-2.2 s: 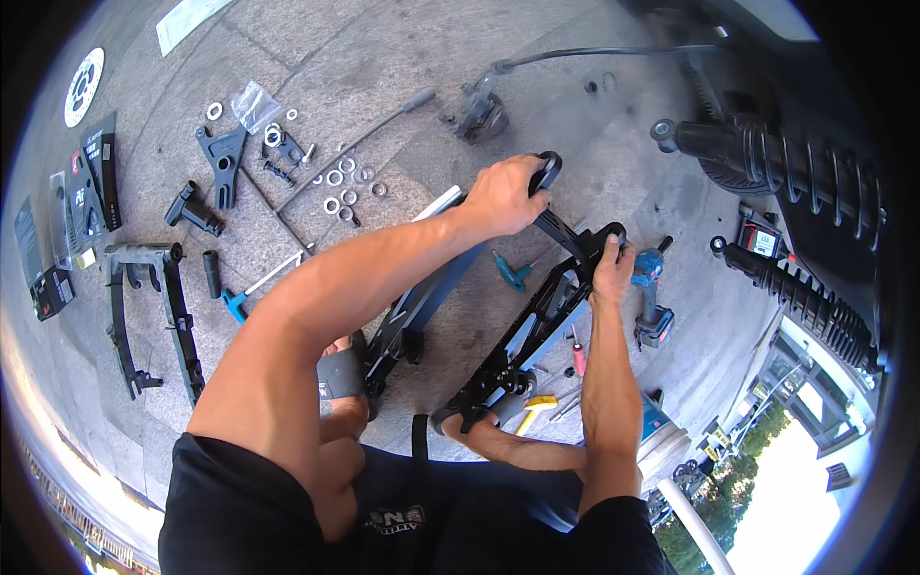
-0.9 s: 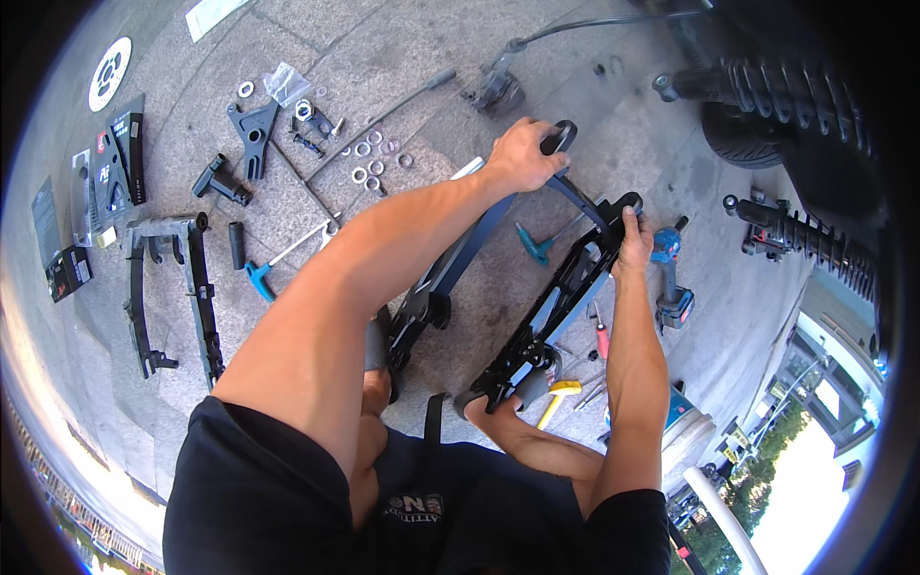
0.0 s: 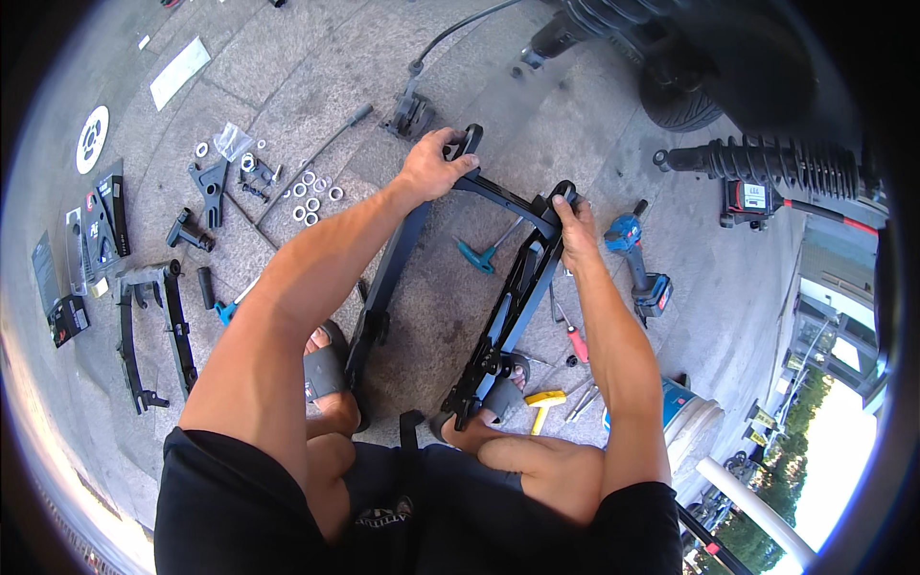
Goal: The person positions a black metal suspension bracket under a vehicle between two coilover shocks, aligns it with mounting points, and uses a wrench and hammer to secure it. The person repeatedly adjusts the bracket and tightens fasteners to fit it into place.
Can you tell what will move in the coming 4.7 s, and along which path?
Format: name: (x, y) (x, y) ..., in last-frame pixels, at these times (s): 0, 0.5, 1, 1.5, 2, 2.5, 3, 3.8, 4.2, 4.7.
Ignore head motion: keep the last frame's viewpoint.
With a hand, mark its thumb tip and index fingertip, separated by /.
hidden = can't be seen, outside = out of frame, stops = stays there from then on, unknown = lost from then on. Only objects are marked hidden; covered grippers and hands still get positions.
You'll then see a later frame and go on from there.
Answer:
left hand: (477, 161)/(460, 139) (469, 156)/(455, 135) (468, 156)/(452, 131) (472, 153)/(447, 131) (469, 150)/(441, 123) (469, 151)/(445, 137) (467, 150)/(442, 135) stops

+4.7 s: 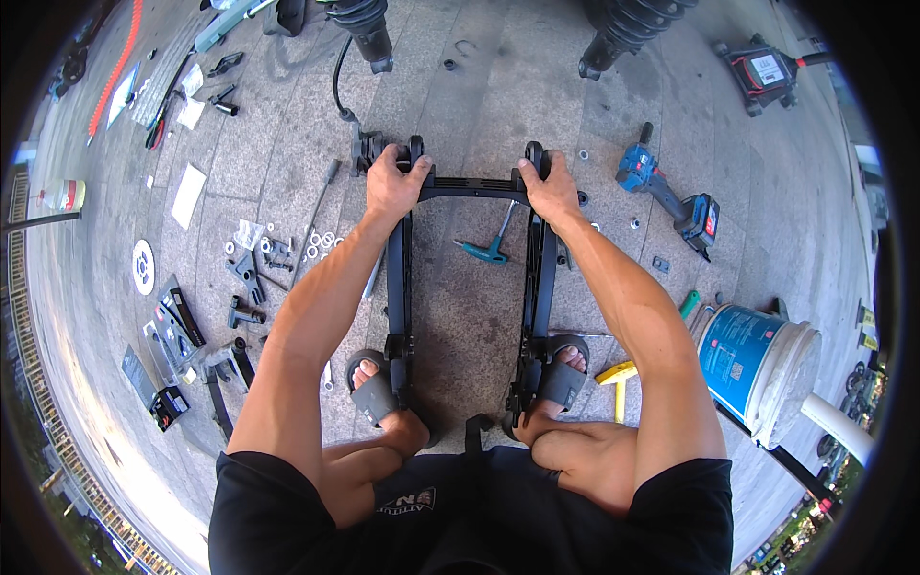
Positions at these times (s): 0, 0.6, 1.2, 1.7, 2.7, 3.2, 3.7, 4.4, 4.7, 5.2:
small black bushing: hidden (397, 161) (375, 155) (296, 242) (376, 149) (419, 160) (402, 112) hidden hidden hidden
small black bushing: hidden (565, 170) (555, 156) (604, 171) (518, 160) (520, 156) (423, 115) outside hidden hidden
left hand: (428, 158)/(403, 155) (424, 158)/(400, 157) (398, 165)/(370, 156) (301, 250)/(302, 241) (385, 160)/(382, 157) (430, 159)/(432, 159) (402, 107)/(414, 111) outside outside outside
right hand: (522, 162)/(544, 158) (551, 166)/(560, 167) (548, 146)/(551, 152) (590, 166)/(595, 165) (503, 163)/(505, 161) (504, 162)/(505, 158) (417, 132)/(406, 98) outside outside outside

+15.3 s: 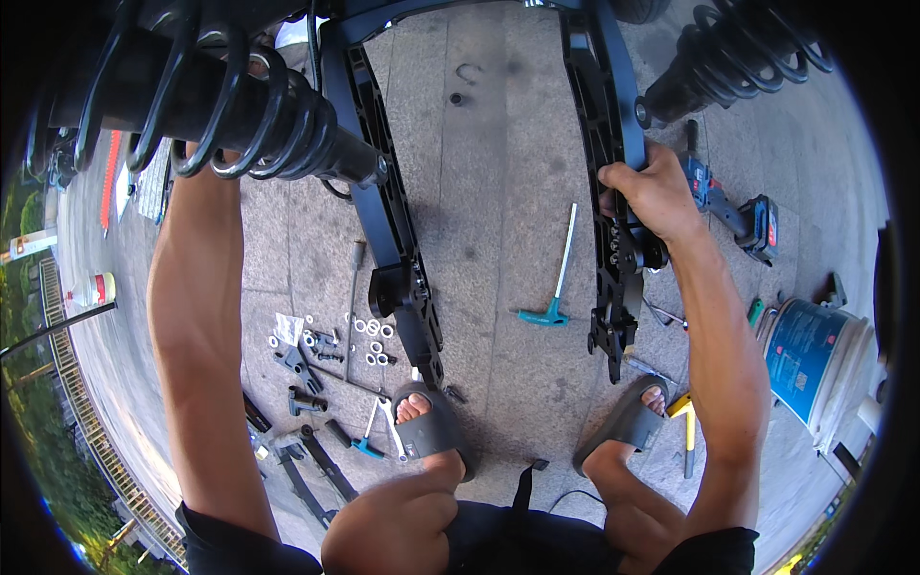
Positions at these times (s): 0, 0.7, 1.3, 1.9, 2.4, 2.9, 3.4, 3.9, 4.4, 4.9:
black metal swingarm bracket: (446, 3) (448, 4) (405, 15) (380, 27) (399, 16) (429, 7) (615, 120) (626, 197) (597, 72) (605, 67)
silver metal spacer tube: (415, 372) (415, 372) (415, 372) (415, 372) (415, 372) (415, 372) (415, 372) (415, 372) (420, 373) (507, 306)
small black bushing: hidden hidden hidden hidden hidden hidden (692, 157) (645, 345) hidden hidden
left hand: (222, 36)/(240, 26) (224, 23)/(239, 13) (233, 29)/(254, 17) (394, 344)/(386, 290) (466, 328)/(435, 293) (458, 315)/(435, 298) (447, 312)/(441, 304) (443, 308)/(435, 296) (456, 305)/(437, 287) (449, 312)/(429, 289)
right hand: (606, 170)/(608, 170) (601, 174)/(606, 174) (603, 170)/(608, 170) (607, 160)/(613, 161) (605, 144)/(614, 145) (606, 139)/(614, 150) (686, 169)/(675, 166) (642, 352)/(641, 343) (436, 341)/(426, 339) (550, 302)/(530, 256)

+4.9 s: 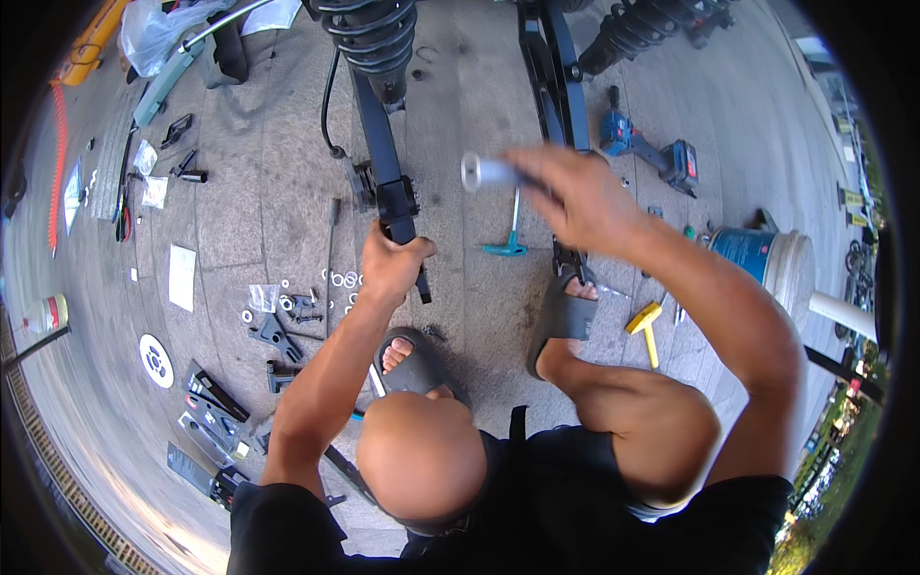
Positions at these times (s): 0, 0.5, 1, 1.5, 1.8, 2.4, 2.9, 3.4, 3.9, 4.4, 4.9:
black metal swingarm bracket: (546, 43) (395, 5) (411, 4) (407, 3) (411, 2) (440, 0) outside (457, 6) (470, 9) (475, 6) (500, 0)
silver metal spacer tube: (510, 174) outside outside outside outside (476, 163) (480, 183) (480, 183) (480, 183) (480, 183) (473, 177)
left hand: (429, 243)/(406, 229) (420, 249)/(405, 251) (415, 253)/(400, 262) (429, 251)/(416, 261) (428, 252)/(416, 262) (422, 249)/(410, 259) (428, 250)/(410, 250) (420, 249)/(397, 231) (417, 253)/(393, 229) (419, 251)/(395, 233) (414, 252)/(399, 244)
right hand: (526, 197)/(508, 163) outside outside outside outside (470, 173)/(462, 167) (459, 46)/(469, 41) outside outside (487, 7)/outside (471, 188)/(471, 169)

